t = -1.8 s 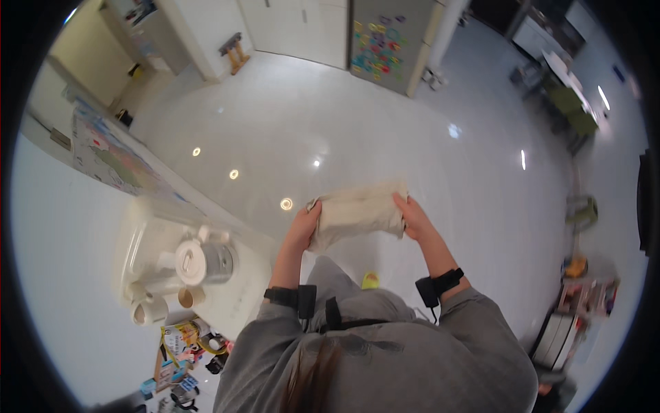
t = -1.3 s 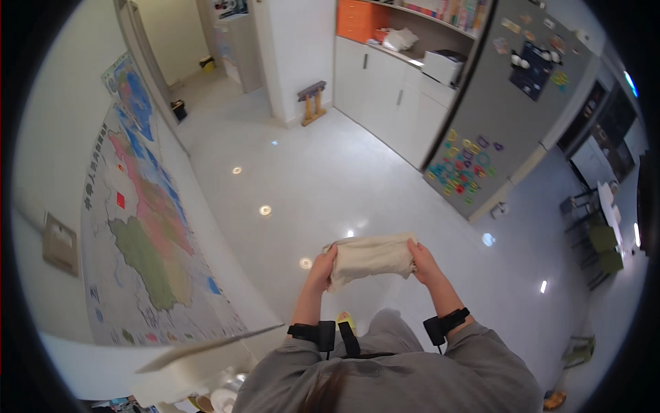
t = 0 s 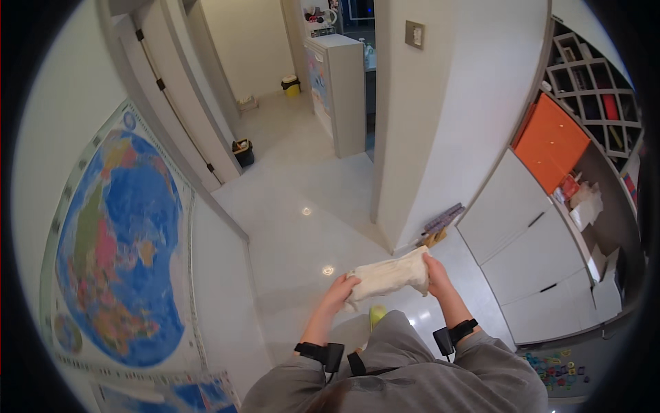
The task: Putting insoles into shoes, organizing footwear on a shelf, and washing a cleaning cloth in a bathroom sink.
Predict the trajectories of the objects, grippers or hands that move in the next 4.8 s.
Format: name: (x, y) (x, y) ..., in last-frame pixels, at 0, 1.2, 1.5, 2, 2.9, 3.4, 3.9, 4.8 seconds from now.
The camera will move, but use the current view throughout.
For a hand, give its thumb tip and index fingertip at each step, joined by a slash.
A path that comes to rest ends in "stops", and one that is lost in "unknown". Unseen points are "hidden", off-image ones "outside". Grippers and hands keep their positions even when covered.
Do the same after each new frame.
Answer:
white cleaning cloth: (389, 276) (366, 102) (392, 93) (402, 75) (388, 78) stops
left hand: (359, 279)/(361, 275) (355, 93)/(359, 96) (383, 83)/(386, 86) (389, 72)/(394, 75) (384, 78)/(380, 76) (383, 83)/(376, 82) (388, 77)/(386, 84) (380, 77)/(384, 78)
right hand: (425, 254)/(413, 256) (378, 103)/(378, 105) (406, 95)/(405, 97) (411, 70)/(413, 72) (391, 77)/(389, 73) (396, 77)/(396, 73) (389, 74)/(390, 76) (384, 70)/(387, 73)

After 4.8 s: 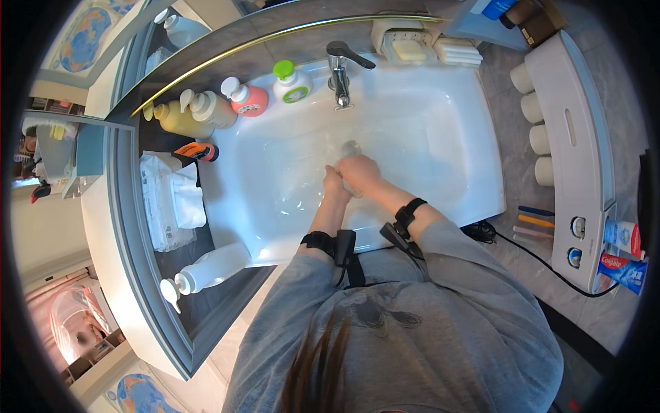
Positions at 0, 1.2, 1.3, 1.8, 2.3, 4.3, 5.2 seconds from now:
white cleaning cloth: (348, 179) (337, 183) (334, 174) (350, 174) (355, 163) (340, 173) (361, 158)
left hand: (326, 166)/(344, 163) (317, 159)/(333, 158) (318, 158)/(333, 157) (335, 158)/(352, 160) (357, 176)/(337, 164) (331, 157)/(344, 157) (336, 172)/(323, 167)
right hand: (339, 169)/(348, 173) (330, 171)/(333, 172) (328, 175)/(331, 177) (352, 160)/(358, 161) (361, 178)/(365, 165) (333, 169)/(337, 168) (364, 177)/(368, 158)

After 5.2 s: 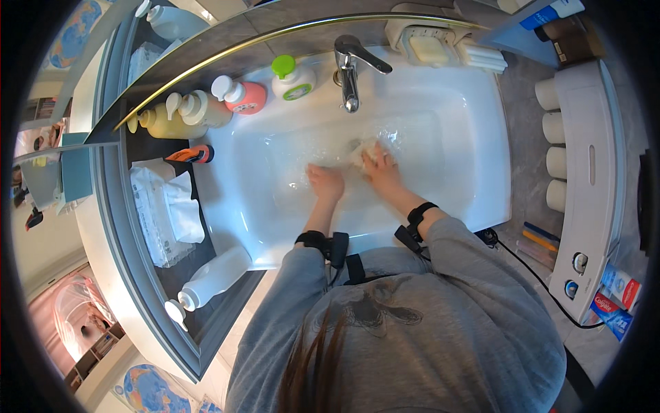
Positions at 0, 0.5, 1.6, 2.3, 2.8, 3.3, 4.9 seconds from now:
white cleaning cloth: (363, 156) (355, 156) (361, 150) (358, 166) (348, 190) (336, 210) (354, 152)
left hand: (336, 170)/(322, 164) (343, 184)/(331, 156) (356, 160)/(362, 150) (347, 155)/(360, 150) (361, 160)/(367, 164) (360, 173)/(362, 177) (340, 140)/(350, 138)
right hand: (365, 176)/(370, 156) (361, 171)/(364, 156) (382, 130)/(370, 126) (368, 145)/(364, 150) (343, 200)/(349, 196) (339, 219)/(345, 211) (342, 149)/(340, 162)

